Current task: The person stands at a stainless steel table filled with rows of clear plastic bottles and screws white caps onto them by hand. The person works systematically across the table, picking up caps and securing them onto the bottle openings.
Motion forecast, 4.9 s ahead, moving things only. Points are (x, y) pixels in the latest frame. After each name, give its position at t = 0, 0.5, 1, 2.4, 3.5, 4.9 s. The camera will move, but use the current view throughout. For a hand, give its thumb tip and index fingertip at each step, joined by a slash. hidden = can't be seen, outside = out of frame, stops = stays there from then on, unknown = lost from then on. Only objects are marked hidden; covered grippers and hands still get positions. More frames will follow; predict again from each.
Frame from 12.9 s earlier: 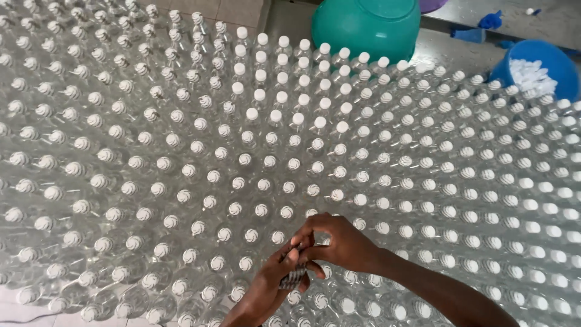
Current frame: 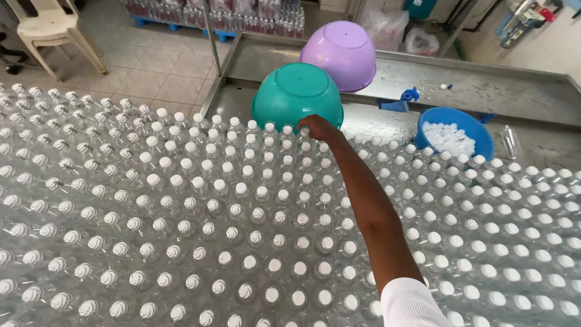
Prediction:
right hand: (308, 133)/(297, 125) (306, 135)/(299, 125) (355, 207)/(343, 181) outside outside outside

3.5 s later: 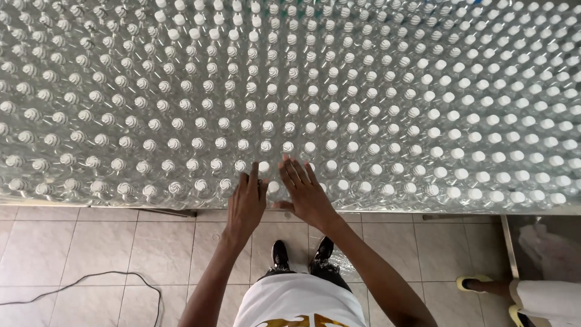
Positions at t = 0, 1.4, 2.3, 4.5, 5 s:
left hand: (269, 182)/(259, 164) (349, 224)/(345, 197) (396, 238)/(387, 217) unknown
right hand: (273, 208)/(281, 167) (370, 199)/(389, 165) (432, 196)/(440, 160) outside outside

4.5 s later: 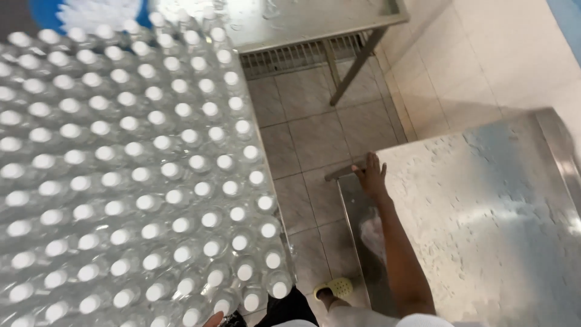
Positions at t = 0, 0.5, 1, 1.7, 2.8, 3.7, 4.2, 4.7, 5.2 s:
right hand: (352, 163)/(367, 152) (312, 151)/(312, 142) outside outside outside outside outside outside outside

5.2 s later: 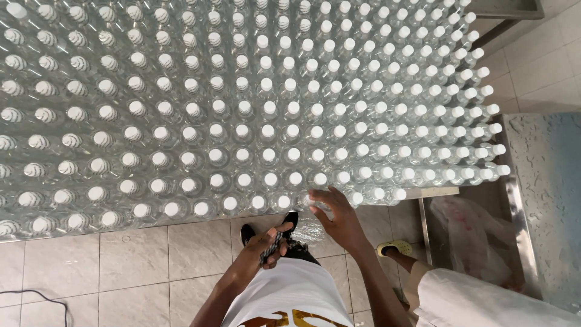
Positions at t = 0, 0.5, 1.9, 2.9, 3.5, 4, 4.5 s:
stack of striped plastic cap seals: (271, 248) (282, 242) (290, 234) (298, 226) (282, 234) (249, 247) (245, 247)
left hand: (274, 230)/(290, 223) (281, 225)/(299, 222) (293, 218)/(307, 211) (298, 207)/(312, 203) (282, 215)/(298, 209) (250, 230)/(273, 223) (248, 229)/(272, 222)
right hand: (312, 210)/(310, 198) (304, 212)/(305, 191) (331, 177)/(324, 168) (331, 179)/(327, 177) (325, 184)/(324, 177) (323, 187)/(316, 174) (319, 189)/(319, 172)

